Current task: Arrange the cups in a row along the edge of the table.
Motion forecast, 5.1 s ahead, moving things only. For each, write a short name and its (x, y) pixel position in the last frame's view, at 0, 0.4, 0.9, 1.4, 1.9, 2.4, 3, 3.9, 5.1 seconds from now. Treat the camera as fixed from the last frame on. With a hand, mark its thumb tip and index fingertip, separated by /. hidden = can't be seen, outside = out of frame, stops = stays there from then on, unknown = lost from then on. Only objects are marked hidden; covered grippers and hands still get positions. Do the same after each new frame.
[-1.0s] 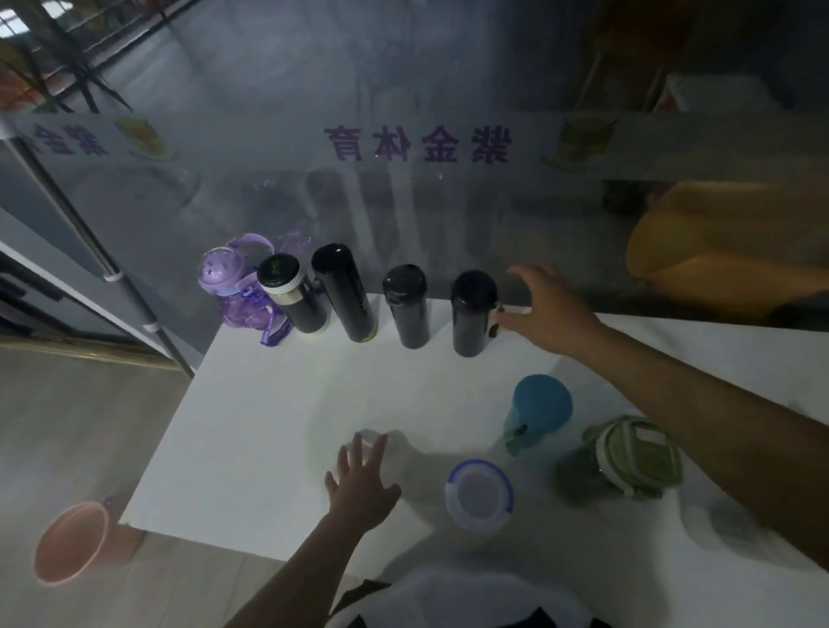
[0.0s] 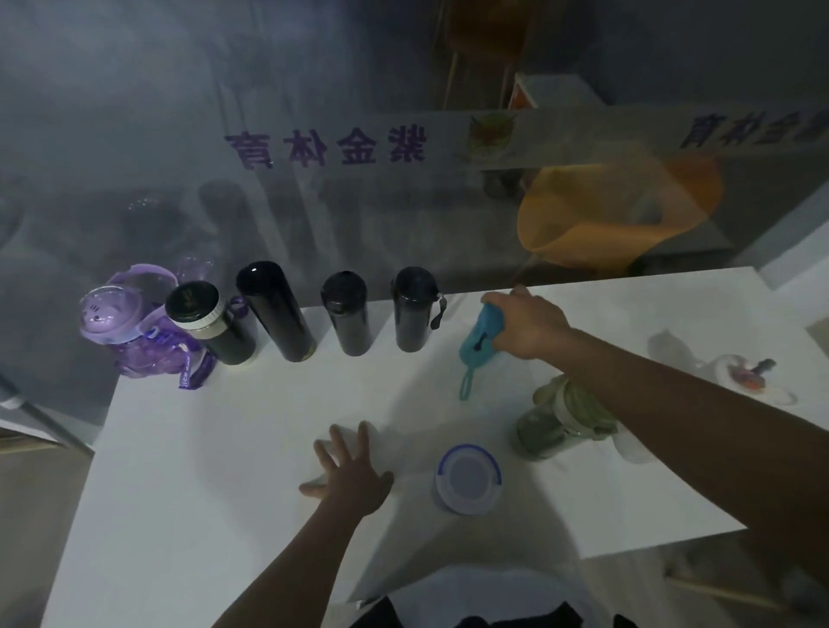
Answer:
teal bottle with strap: (482, 339) (474, 320) (473, 317) (479, 309) stops
translucent cup with blue-rimmed lid: (468, 479) (468, 479) (468, 479) (468, 479) (448, 483) (537, 329) (555, 300) stops
green water bottle: (561, 421) (561, 421) (561, 421) (561, 421) (561, 421) (561, 421) (561, 421) (561, 421) (620, 290)
left hand: (394, 470)/(363, 421) (392, 471)/(363, 423) (388, 476)/(364, 427) (389, 478)/(363, 428) (393, 482)/(367, 431) (418, 473)/(400, 423) (458, 463)/(425, 426) (497, 464)/(469, 418) (532, 474)/(509, 432)
right hand: (494, 343)/(484, 300) (481, 313)/(474, 274) (474, 313)/(470, 270) (446, 439)/(438, 375) (450, 512)/(435, 448) (550, 329)/(537, 285) (565, 299)/(552, 271) (598, 375)/(575, 325) (642, 278)/(635, 240)

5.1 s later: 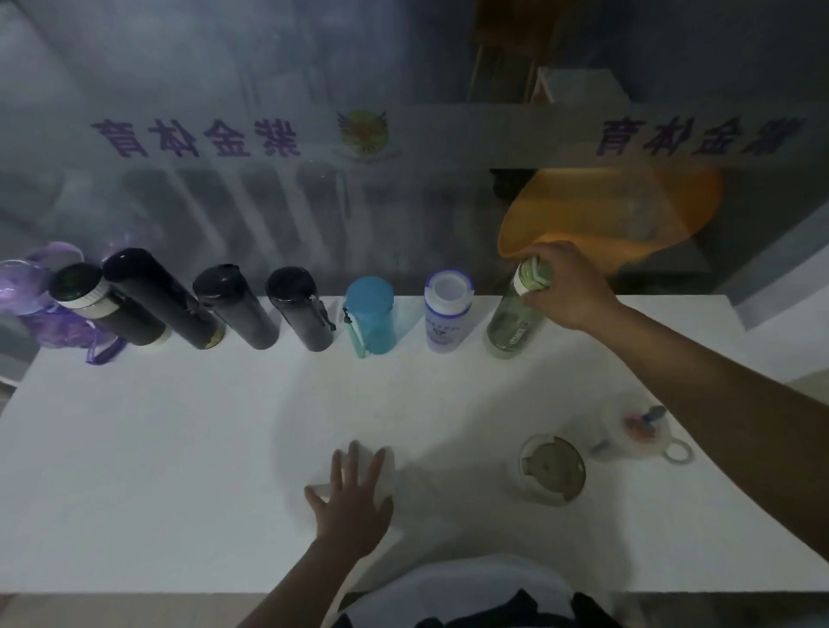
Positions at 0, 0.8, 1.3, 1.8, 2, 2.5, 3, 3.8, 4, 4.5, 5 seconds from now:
clear cup with olive lid: (548, 469) (548, 469) (537, 464) (550, 431) (575, 364) (575, 323) (578, 325) stops
white cup with decorated lid and ring: (635, 429) (635, 429) (635, 429) (635, 429) (635, 429) (635, 429) (635, 429) (634, 429) (631, 419) (688, 335) (665, 331)
left hand: (393, 494)/(381, 446) (400, 488)/(385, 440) (449, 483)/(433, 433) (449, 485)/(435, 431) (446, 486)/(436, 432) (443, 491)/(434, 439) (451, 494)/(436, 440) (530, 504)/(524, 452) (538, 497)/(527, 448) (552, 495)/(532, 448) (552, 497)/(530, 449)
right hand: (522, 298)/(520, 255) (518, 302)/(528, 243) (537, 503)/(525, 435) (554, 464)/(540, 402) (574, 390)/(568, 332) (576, 334)/(577, 292) (571, 324)/(584, 276) (619, 459)/(648, 402) (623, 445)/(639, 395) (683, 340)/(700, 310) (658, 336)/(671, 309)

